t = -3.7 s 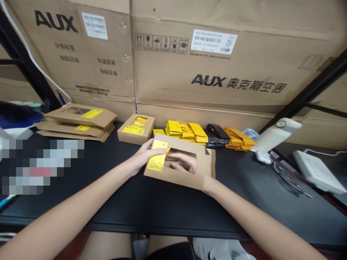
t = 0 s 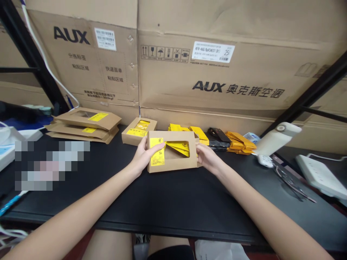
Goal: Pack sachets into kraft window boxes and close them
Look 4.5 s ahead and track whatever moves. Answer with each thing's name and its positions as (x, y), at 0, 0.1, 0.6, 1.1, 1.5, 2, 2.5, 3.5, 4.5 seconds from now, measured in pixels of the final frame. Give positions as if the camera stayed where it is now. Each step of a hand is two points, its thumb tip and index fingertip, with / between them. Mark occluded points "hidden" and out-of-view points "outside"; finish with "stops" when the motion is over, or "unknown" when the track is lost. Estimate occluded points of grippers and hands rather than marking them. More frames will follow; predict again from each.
kraft window box with yellow label: (173, 151) (173, 151) (179, 156) (182, 160) (181, 161) (175, 157) (172, 158) (175, 167) (172, 165)
yellow sachet: (179, 148) (181, 148) (177, 160) (174, 165) (172, 163) (167, 154) (165, 154) (166, 159) (164, 157)
left hand: (165, 143)/(159, 137) (164, 143)/(159, 136) (170, 154)/(163, 139) (171, 156)/(166, 141) (172, 154)/(167, 142) (167, 146)/(163, 140) (164, 145)/(163, 141) (168, 154)/(170, 152) (165, 153)/(166, 156)
right hand: (192, 147)/(192, 145) (192, 148)/(191, 145) (182, 161)/(182, 160) (182, 174)/(175, 163) (181, 162)/(171, 161) (189, 144)/(173, 151) (183, 156)/(172, 160) (179, 166)/(170, 161) (198, 138)/(200, 146)

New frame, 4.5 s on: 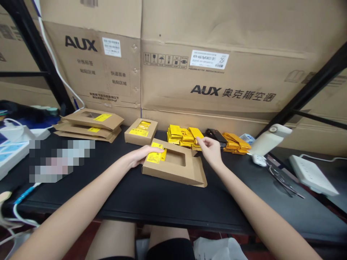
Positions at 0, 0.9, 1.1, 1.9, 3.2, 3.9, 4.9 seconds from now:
kraft window box with yellow label: (171, 162) (171, 164) (172, 164) (173, 156) (172, 153) (172, 159) (174, 162)
yellow sachet: (164, 155) (162, 155) (163, 155) (165, 151) (163, 148) hidden hidden
yellow sachet: (175, 130) (174, 130) (175, 128) (200, 142) (177, 146) (170, 152) (168, 157)
left hand: (165, 151)/(166, 155) (163, 152)/(165, 154) (163, 151)/(165, 152) (164, 149)/(163, 145) (162, 145)/(166, 148) (164, 147)/(168, 152) (167, 153)/(166, 147)
right hand: (196, 138)/(198, 146) (172, 134)/(172, 127) (174, 129)/(173, 126) (205, 138)/(206, 137) (187, 152)/(185, 148) (178, 167)/(175, 157) (181, 169)/(173, 163)

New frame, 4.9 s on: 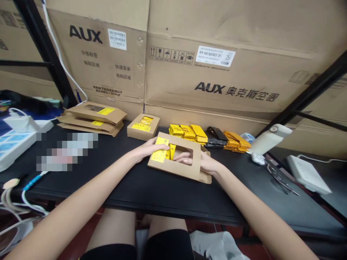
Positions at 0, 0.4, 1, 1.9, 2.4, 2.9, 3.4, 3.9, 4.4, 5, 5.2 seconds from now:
kraft window box with yellow label: (176, 157) (176, 157) (174, 157) (174, 158) (173, 158) (171, 158) (169, 157) (171, 171) stops
yellow sachet: (172, 151) (171, 151) (169, 151) (169, 151) (168, 152) (166, 150) (163, 149) (164, 157) stops
left hand: (170, 147)/(169, 142) (172, 151)/(171, 143) (170, 151)/(168, 141) (171, 151)/(169, 143) (169, 151)/(168, 143) (166, 150)/(165, 141) (163, 149)/(162, 141) (163, 155)/(164, 147) stops
right hand: (184, 163)/(176, 157) (184, 161)/(175, 150) (181, 161)/(173, 150) (181, 159)/(173, 151) (180, 162)/(172, 151) (181, 151)/(177, 151) (194, 144)/(192, 145) (187, 146)/(184, 136) (182, 149)/(180, 140) (178, 146)/(179, 137) (178, 146)/(178, 136)

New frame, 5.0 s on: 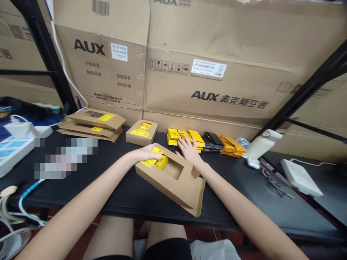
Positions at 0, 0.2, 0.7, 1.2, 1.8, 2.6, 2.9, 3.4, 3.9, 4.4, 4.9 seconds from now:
kraft window box with yellow label: (170, 176) (170, 176) (170, 176) (169, 176) (172, 175) (172, 157) (172, 156) (172, 155) (173, 159) (173, 161) (173, 163)
yellow sachet: (162, 162) (163, 162) (163, 162) (162, 162) (164, 161) (164, 152) (163, 152) (164, 151) (167, 154) (167, 155) hidden
yellow sachet: (173, 134) (174, 133) (166, 135) (164, 134) (167, 128) (203, 147) (205, 149) (193, 151) (181, 151) (177, 156) (171, 157)
left hand: (160, 160)/(162, 152) (161, 160)/(162, 152) (161, 160)/(162, 153) (161, 159)/(162, 152) (162, 158)/(161, 151) (162, 149)/(158, 141) (162, 148)/(157, 141) (162, 148)/(157, 141) (166, 151)/(161, 144) (167, 152)/(162, 145) (168, 153)/(162, 147)
right hand: (176, 151)/(177, 142) (176, 151)/(176, 141) (177, 150)/(174, 145) (169, 145)/(166, 137) (169, 129)/(168, 127) (206, 141)/(204, 145) (210, 144)/(208, 149) (196, 152)/(194, 150) (184, 160)/(181, 154) (179, 167)/(174, 156) (180, 172)/(174, 161)

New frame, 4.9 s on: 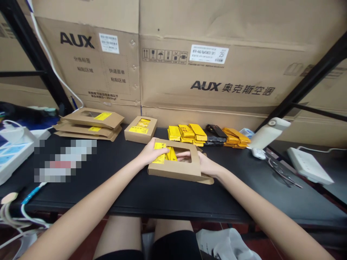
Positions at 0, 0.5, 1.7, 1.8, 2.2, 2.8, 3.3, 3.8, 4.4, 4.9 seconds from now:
kraft window box with yellow label: (176, 160) (176, 163) (171, 163) (171, 164) (171, 164) (168, 161) (168, 162) (168, 163) (169, 161) (170, 160)
yellow sachet: (172, 154) (172, 157) (164, 154) (164, 155) (164, 154) (161, 152) (161, 153) stops
yellow sachet: (174, 131) (174, 131) (174, 131) (174, 131) (174, 131) (174, 131) (172, 130) (171, 128) (181, 113) (204, 147)
left hand: (170, 150)/(163, 143) (171, 152)/(164, 146) (163, 151)/(163, 143) (163, 151)/(164, 143) (163, 151)/(163, 144) (161, 149)/(161, 142) (160, 149)/(161, 142) (160, 149)/(161, 142) (161, 149)/(161, 142) (164, 145)/(161, 142)
right hand: (183, 168)/(176, 157) (185, 166)/(177, 159) (198, 142)/(199, 140) (197, 142)/(197, 139) (194, 144)/(193, 141) (179, 138)/(177, 134) (174, 139)/(171, 135) (175, 135)/(172, 133) (189, 117)/(188, 118) (206, 140)/(206, 140)

